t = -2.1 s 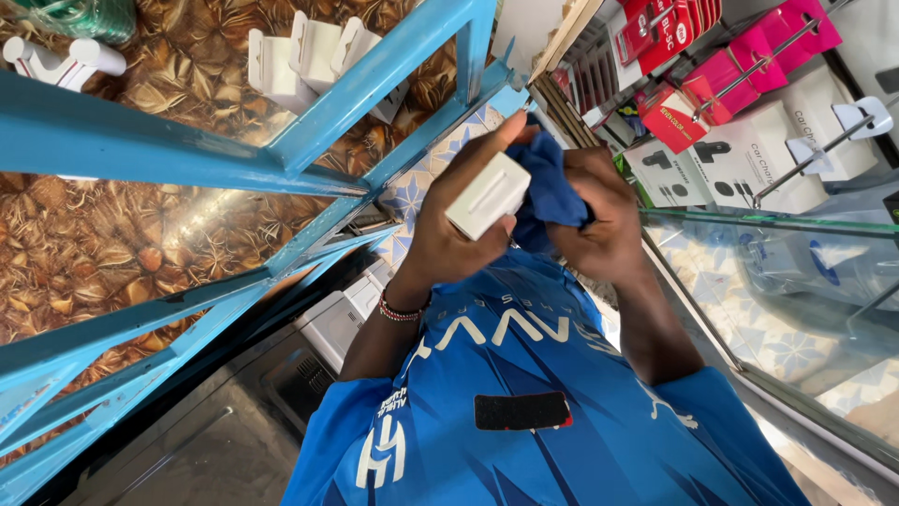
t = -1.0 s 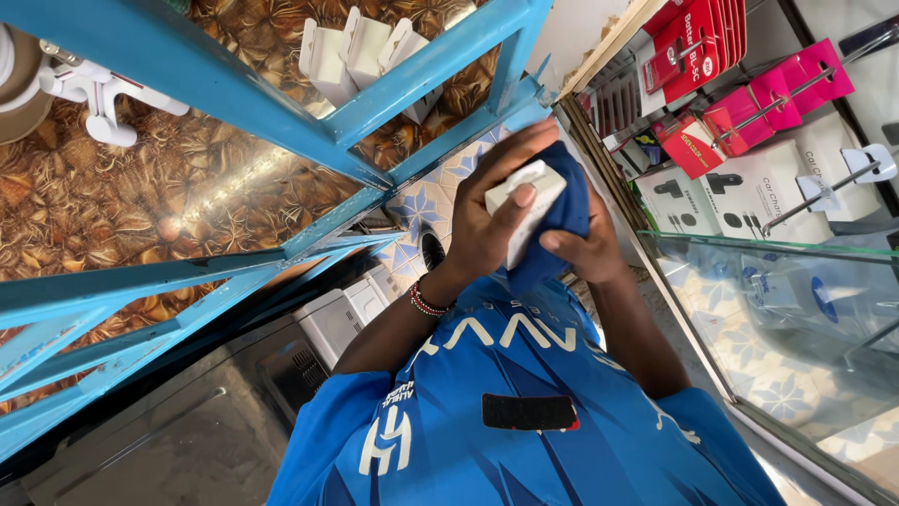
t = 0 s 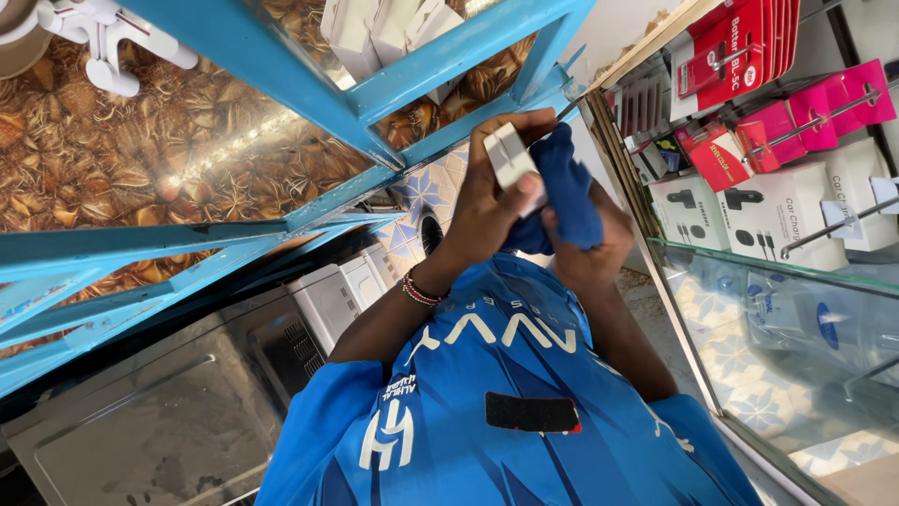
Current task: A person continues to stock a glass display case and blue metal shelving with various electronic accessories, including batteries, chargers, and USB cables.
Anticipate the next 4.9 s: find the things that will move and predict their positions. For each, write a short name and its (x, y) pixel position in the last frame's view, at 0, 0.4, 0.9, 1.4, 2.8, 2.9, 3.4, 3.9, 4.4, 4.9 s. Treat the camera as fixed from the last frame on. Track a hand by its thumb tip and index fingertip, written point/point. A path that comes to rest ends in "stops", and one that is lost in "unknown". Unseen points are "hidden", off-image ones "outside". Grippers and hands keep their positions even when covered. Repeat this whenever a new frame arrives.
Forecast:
blue cleaning cloth: (565, 190) (564, 206) (541, 244) (545, 230) (592, 249) (586, 248) (618, 216) (572, 184) (607, 177) (610, 209)
small white accessory box: (513, 166) (480, 165) (328, 324) (279, 75) (313, 43) stops
small white accessory box: hidden hidden hidden hidden outside outside (616, 146) (589, 132) (571, 183) (547, 174)
left hand: (536, 191)/(525, 120) (437, 168)/(507, 109) (335, 311)/(313, 254) (303, 103)/(257, 72) outside outside (653, 213)/(643, 126) (560, 195)/(593, 112) (577, 223)/(601, 152) (573, 225)/(581, 135)
right hand: (543, 220)/(550, 220) (579, 226)/(576, 214) (585, 229)/(575, 228) (588, 216)/(570, 199) (619, 235)/(609, 228) (618, 232)/(604, 218) (617, 248)/(628, 198) (557, 214)/(554, 203) (608, 193)/(601, 186) (643, 246)/(655, 207)

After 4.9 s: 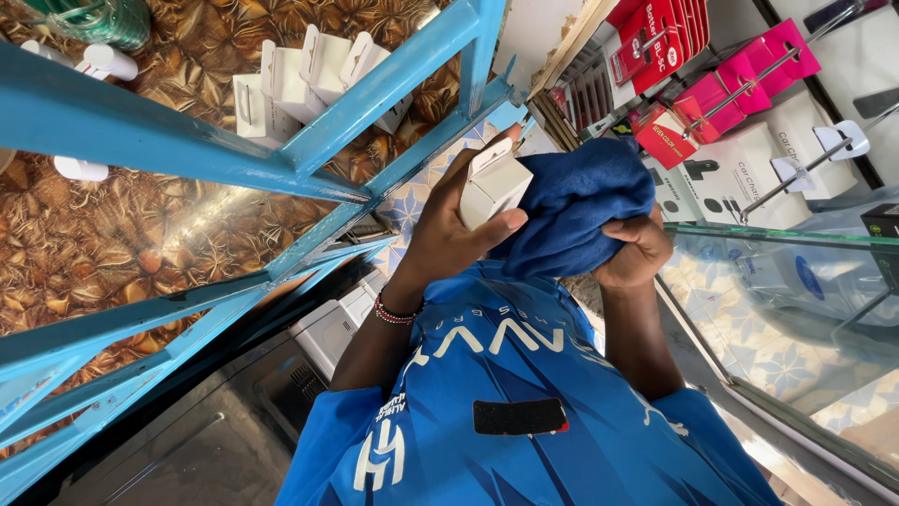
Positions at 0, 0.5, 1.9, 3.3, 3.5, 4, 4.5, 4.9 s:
blue cleaning cloth: (579, 204) (540, 175) (553, 170) (519, 249) (545, 216) (538, 242) (485, 265) (489, 244)
small white accessory box: (494, 187) (510, 202) (503, 185) (453, 169) (503, 201) (485, 208) (310, 268) (210, 144)
left hand: (527, 231)/(519, 145) (482, 184)/(522, 147) (493, 182)/(495, 134) (430, 159)/(447, 113) (469, 202)/(509, 140) (498, 222)/(465, 145) (325, 318)/(304, 235) (253, 168)/(197, 159)
right hand: (617, 234)/(621, 194) (521, 237)/(528, 176) (518, 239)/(539, 188) (551, 266)/(535, 251) (529, 249)/(541, 187) (535, 273)/(523, 213) (498, 264)/(492, 234) (494, 236)/(490, 210)

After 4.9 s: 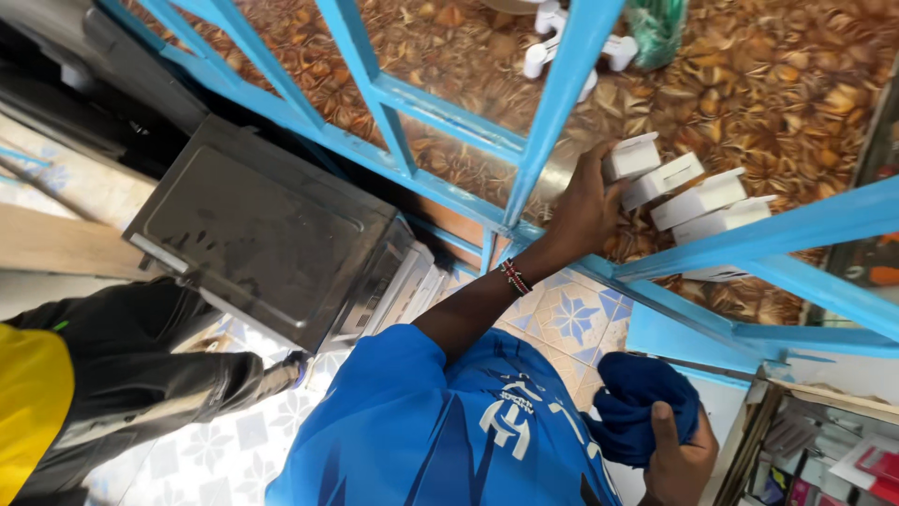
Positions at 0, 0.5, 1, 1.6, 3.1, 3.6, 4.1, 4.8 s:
blue cleaning cloth: (642, 405) (673, 432) (661, 440) (686, 468) (791, 461) (720, 422) (703, 427) (741, 462)
small white accessory box: (632, 156) (719, 171) stops
small white accessory box: hidden hidden hidden outside (791, 428) (791, 403) (791, 377) (786, 424)
left hand: (625, 191)/(613, 150) (680, 315)/(676, 310) outside outside (793, 395)/(821, 434) (717, 374)/(741, 404) (777, 308)/(842, 344) (778, 354)/(809, 392)
right hand: (664, 409)/(668, 390) (702, 440)/(729, 436) (723, 459)/(712, 421) (715, 501)/(706, 464) (754, 471)/(765, 459) (657, 443)/(653, 428) (696, 449)/(700, 443) (794, 472)/(801, 458)

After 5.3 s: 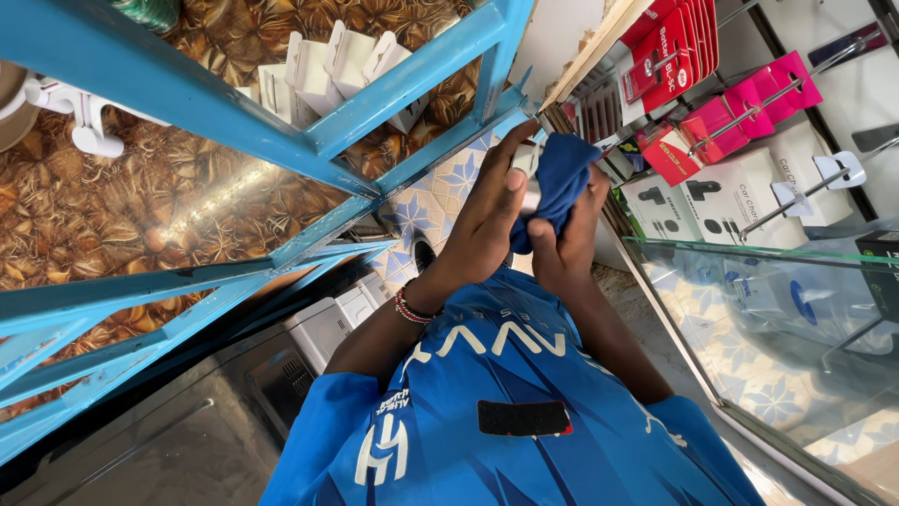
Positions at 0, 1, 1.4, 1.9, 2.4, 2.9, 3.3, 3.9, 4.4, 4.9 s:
blue cleaning cloth: (559, 183) (557, 197) (518, 225) (517, 236) (509, 239) (519, 238) (549, 226) (566, 253) (544, 240) (537, 240)
small white accessory box: (525, 176) (513, 199) (489, 190) (358, 260) (286, 158) (301, 108) stops
white USB cable box: hidden hidden hidden hidden hidden hidden hidden outside outside (862, 89)
left hand: (518, 185)/(528, 126) (499, 207)/(532, 141) (497, 225)/(491, 131) (405, 273)/(379, 223) (321, 155)/(283, 134) (317, 156)/(269, 151) (634, 252)/(653, 200) outside (844, 112)/outside outside
right hand: (537, 227)/(560, 170) (549, 222)/(556, 184) (516, 245)/(519, 188) (537, 217)/(533, 197) (529, 222)/(524, 199) (532, 223)/(528, 204) (556, 223)/(560, 179) (580, 254)/(586, 225) (568, 245)/(579, 209) (555, 242)/(554, 209)

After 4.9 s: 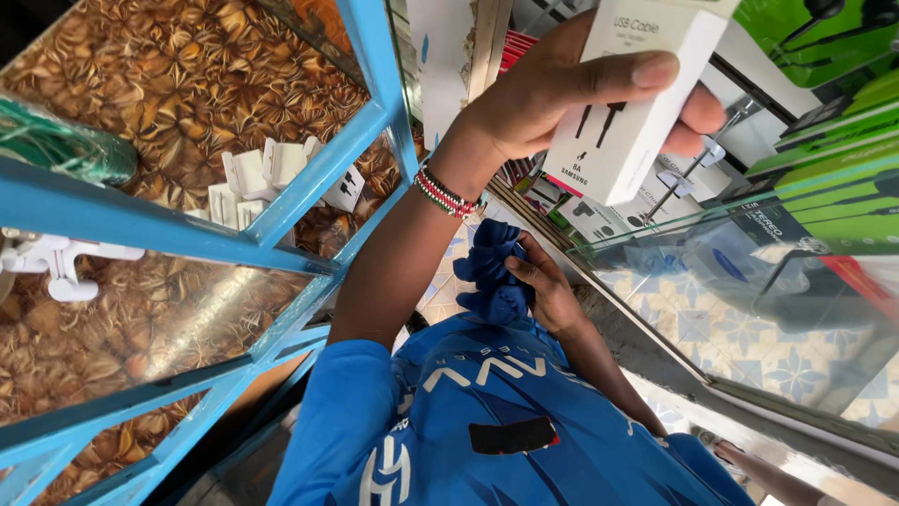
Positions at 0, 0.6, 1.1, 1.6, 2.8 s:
blue cleaning cloth: (494, 273) (515, 274) (475, 240) (474, 238) (441, 253)
white USB cable box: (632, 96) (490, 203) (442, 234) (441, 234) (398, 209)
left hand: (656, 86)/(711, 94) (516, 243)/(530, 155) (450, 256)/(444, 207) (450, 256)/(442, 205) (363, 217)/(427, 178)
right hand: (509, 270)/(501, 243) (516, 258)/(507, 220) (457, 280)/(470, 255) (474, 277)/(474, 260) (464, 296)/(431, 282)

